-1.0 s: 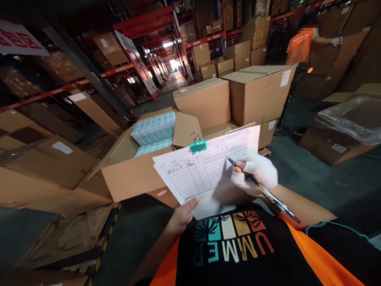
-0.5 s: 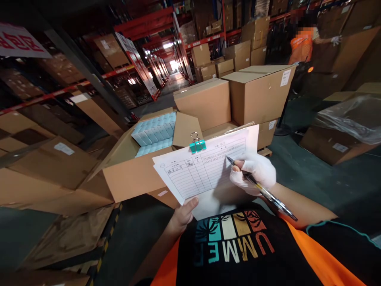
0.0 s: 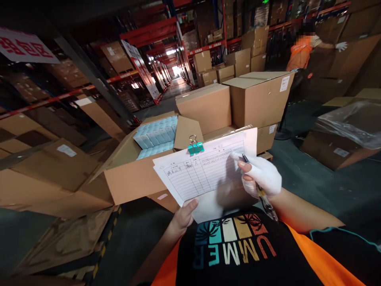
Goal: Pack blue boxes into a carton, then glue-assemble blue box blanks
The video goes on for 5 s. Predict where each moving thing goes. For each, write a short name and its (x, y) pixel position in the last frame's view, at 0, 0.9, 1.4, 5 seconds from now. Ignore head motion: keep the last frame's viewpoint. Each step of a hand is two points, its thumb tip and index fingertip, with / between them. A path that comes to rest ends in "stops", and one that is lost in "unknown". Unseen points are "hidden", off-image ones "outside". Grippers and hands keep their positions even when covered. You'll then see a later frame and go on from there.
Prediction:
clipboard with forms and teal clip: (207, 176) (207, 175) (208, 174) (230, 169)
black pen: (259, 187) (260, 184) (260, 185) (268, 149)
left hand: (196, 197)/(204, 197) (197, 196)/(206, 199) (196, 196)/(202, 189) (215, 180)/(209, 180)
right hand: (244, 173)/(236, 160) (245, 171)/(240, 159) (246, 172)/(242, 158) (261, 158)/(270, 148)

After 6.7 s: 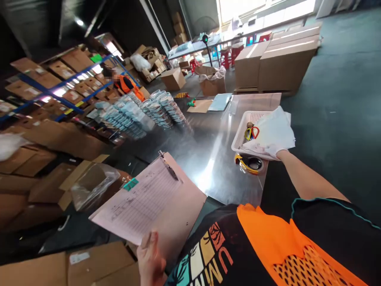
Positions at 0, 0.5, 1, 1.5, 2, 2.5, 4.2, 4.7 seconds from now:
clipboard with forms and teal clip: hidden (226, 128) (256, 132) (255, 132) (255, 132) (255, 132) hidden hidden
black pen: hidden (241, 112) (273, 125) (272, 123) (272, 123) (272, 123) hidden hidden
white handwritten label: hidden (283, 145) (274, 151) (255, 155) (263, 157) (268, 158) (165, 267) outside

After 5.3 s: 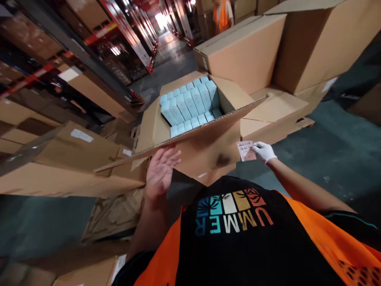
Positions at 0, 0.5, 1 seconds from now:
white handwritten label: (246, 150) (230, 138) (230, 134)
left hand: (167, 169)/(163, 152) (174, 171)/(166, 151) (178, 177)/(169, 154)
right hand: (251, 147)/(253, 148) (234, 133)/(237, 136) (234, 129)/(236, 132)

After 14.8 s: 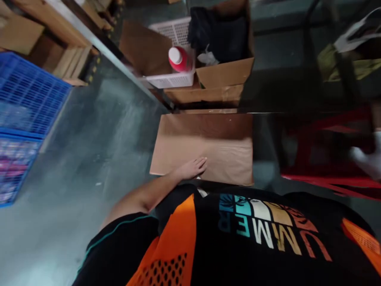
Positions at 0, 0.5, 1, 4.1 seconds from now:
left hand: (198, 173)/(206, 167) (205, 163)/(205, 164) (200, 149)/(202, 149) (165, 135)/(161, 127)

